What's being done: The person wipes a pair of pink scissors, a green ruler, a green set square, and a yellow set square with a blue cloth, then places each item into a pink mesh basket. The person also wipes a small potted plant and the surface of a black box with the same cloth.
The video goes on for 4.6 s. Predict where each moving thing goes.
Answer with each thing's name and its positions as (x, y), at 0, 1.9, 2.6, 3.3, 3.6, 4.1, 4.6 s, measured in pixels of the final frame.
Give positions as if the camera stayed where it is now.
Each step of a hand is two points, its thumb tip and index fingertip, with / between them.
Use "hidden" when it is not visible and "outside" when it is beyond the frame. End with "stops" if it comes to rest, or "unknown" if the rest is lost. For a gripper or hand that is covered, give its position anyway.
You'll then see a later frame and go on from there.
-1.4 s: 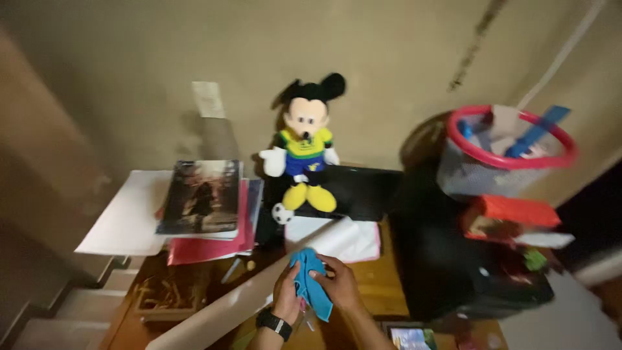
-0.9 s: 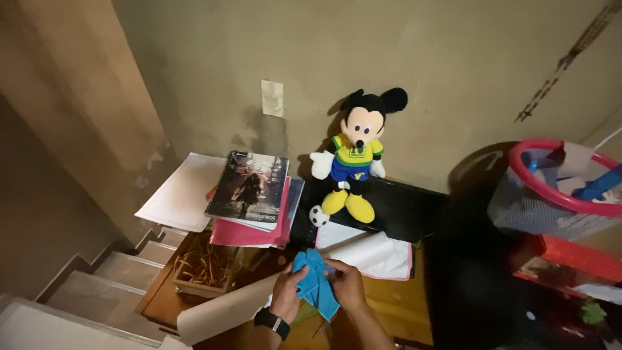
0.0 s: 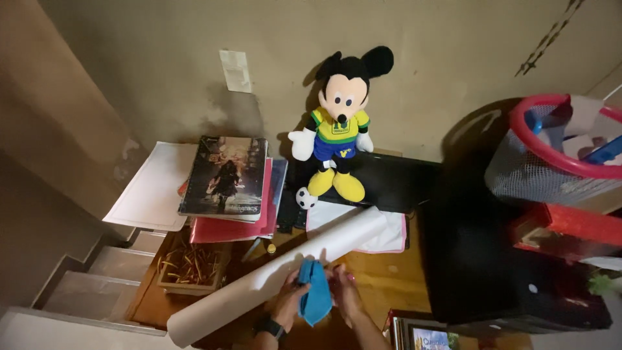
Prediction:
blue cloth: (314, 291) (312, 314) (291, 319) stops
small pink scissors: (337, 276) (330, 295) (326, 296) (330, 303) (332, 301) (339, 296) (362, 266)
large pink scissors: (325, 302) (325, 302) (344, 289) (347, 288) (345, 287) (352, 287) (373, 261)
left hand: (310, 282)/(303, 268) (307, 308)/(307, 295) (325, 307)/(324, 307) (334, 312)/(332, 311) (341, 308)/(331, 307) (345, 303)/(341, 300) (365, 279)/(364, 272)
right hand: (344, 265)/(319, 272) (351, 315)/(353, 312) (340, 303)/(346, 300) (344, 297)/(349, 298) (342, 299)/(347, 300) (347, 307)/(352, 298) (363, 279)/(371, 271)

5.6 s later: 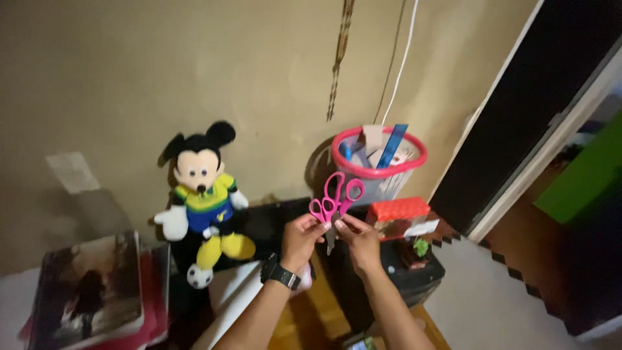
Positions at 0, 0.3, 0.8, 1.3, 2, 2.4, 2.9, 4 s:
small pink scissors: (324, 214) (342, 184) (357, 151) (362, 136) (366, 149) (362, 157) hidden hidden
large pink scissors: (340, 200) (359, 172) (378, 140) (380, 126) (375, 141) (376, 155) (369, 161) (369, 161)
left hand: (330, 225)/(327, 219) (348, 196)/(346, 191) (359, 161)/(359, 159) (365, 144)/(364, 139) (363, 156)/(360, 144) (362, 164)/(359, 154) (351, 160)/(353, 148) (285, 246)/(288, 233)
right hand: (333, 222)/(337, 213) (354, 196)/(360, 186) (368, 161)/(372, 155) (373, 142)/(377, 137) (371, 162)/(372, 156) (373, 168)/(369, 156) (375, 166)/(374, 148) (297, 247)/(295, 232)

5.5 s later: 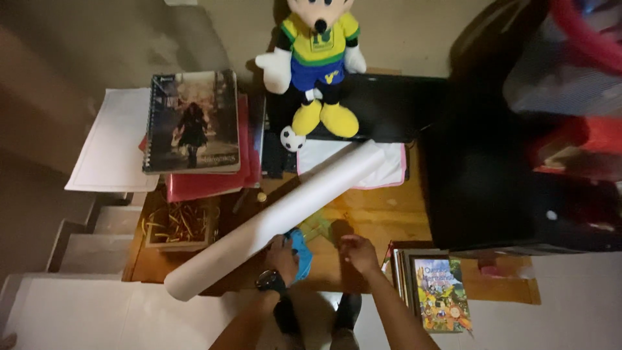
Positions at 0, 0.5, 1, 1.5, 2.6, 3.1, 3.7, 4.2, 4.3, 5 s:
blue cloth: (299, 255) (302, 251) (303, 252) (308, 260) (344, 195) (373, 176) (360, 188) (374, 169) (368, 177) (331, 204)
translucent green ruler: (316, 227) (316, 226) (317, 226) (323, 235) (363, 211) (370, 200) (404, 164) (386, 170) (401, 162) (417, 165)
left hand: (295, 250)/(290, 241) (297, 250)/(294, 231) (301, 249)/(300, 243) (308, 260)/(305, 247) (345, 185)/(344, 163) (382, 173)/(372, 144) (366, 185)/(362, 155) (387, 166)/(374, 131) (378, 174)/(367, 140) (339, 198)/(335, 175)
right hand: (341, 247)/(341, 238) (330, 234)/(333, 226) (323, 232)/(330, 225) (334, 227)/(338, 221) (389, 176)/(386, 167) (401, 142)/(396, 139) (429, 126)/(431, 129) (403, 128)/(404, 130) (420, 122)/(420, 128) (455, 113)/(459, 126)

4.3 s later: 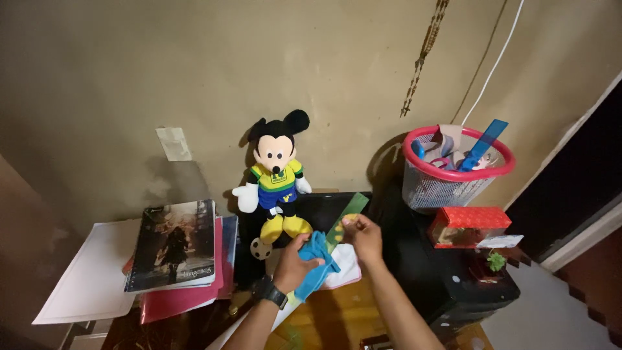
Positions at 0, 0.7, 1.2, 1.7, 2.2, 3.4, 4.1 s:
blue cloth: (316, 263) (293, 294) (313, 268) (300, 296) (301, 247) (314, 241) (306, 245)
translucent green ruler: (329, 245) (342, 247) (320, 254) (340, 248) (319, 266) stops
left hand: (323, 260)/(313, 237) (299, 287)/(295, 269) (318, 260)/(313, 245) (304, 284)/(301, 269) (301, 251)/(295, 239) (319, 248)/(309, 230) (311, 251)/(304, 235)
right hand: (343, 221)/(344, 225) (362, 213)/(366, 221) (328, 229)/(328, 231) (356, 216)/(356, 220) (325, 236)/(326, 240) (324, 291)/(318, 287) (326, 290)/(318, 284)

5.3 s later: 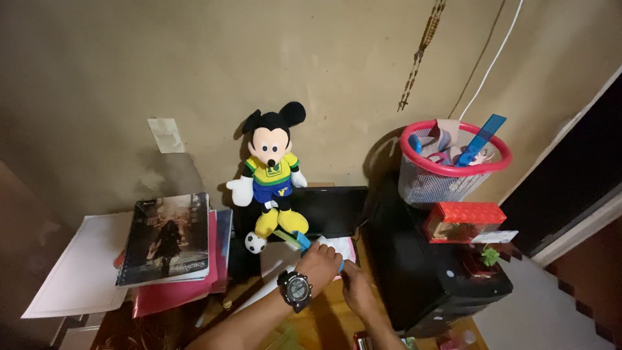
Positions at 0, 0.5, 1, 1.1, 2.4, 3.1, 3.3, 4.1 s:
blue cloth: (305, 243) (291, 242) (292, 224) (295, 228) (289, 227) (301, 234) (307, 245) (314, 249)
translucent green ruler: (309, 253) (331, 264) (336, 244) (331, 239) (298, 236) (299, 220) (300, 218) (326, 228)
left hand: (331, 262)/(332, 261) (306, 250)/(308, 249) (294, 222)/(294, 215) (295, 221)/(301, 212) (297, 217)/(292, 213) (311, 229)/(304, 225) (319, 242)/(314, 235) (319, 232)/(322, 225)
right hand: (346, 275)/(332, 270) (355, 278)/(346, 273) (344, 273)/(339, 274) (338, 269)/(337, 272) (322, 276)/(318, 281) (322, 272)/(321, 285) (319, 272)/(319, 283) (327, 217)/(325, 214)

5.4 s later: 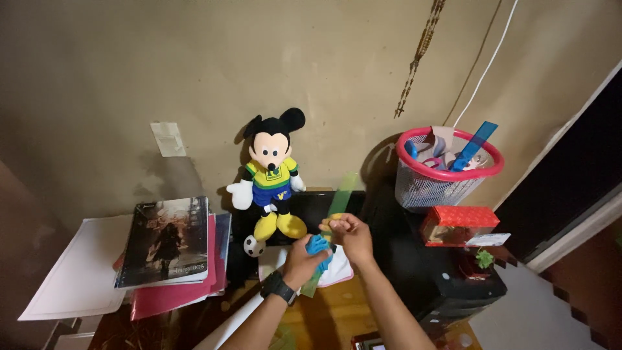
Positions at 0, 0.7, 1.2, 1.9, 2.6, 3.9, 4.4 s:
blue cloth: (320, 251) (314, 287) (306, 307) (304, 329) outside hidden hidden
translucent green ruler: (329, 233) (345, 231) (360, 220) (329, 296) (317, 340) (465, 119) (514, 93)
left hand: (331, 252)/(321, 250) (321, 287)/(313, 284) (308, 310)/(302, 311) (307, 338)/(303, 312) outside/(295, 346) (438, 145)/(445, 130) (489, 117)/(494, 109)
right hand: (331, 221)/(330, 219) (352, 216)/(350, 214) (364, 213)/(362, 213) (337, 300)/(331, 290) (316, 341)/(320, 344) (469, 125)/(471, 116) (516, 101)/(518, 94)

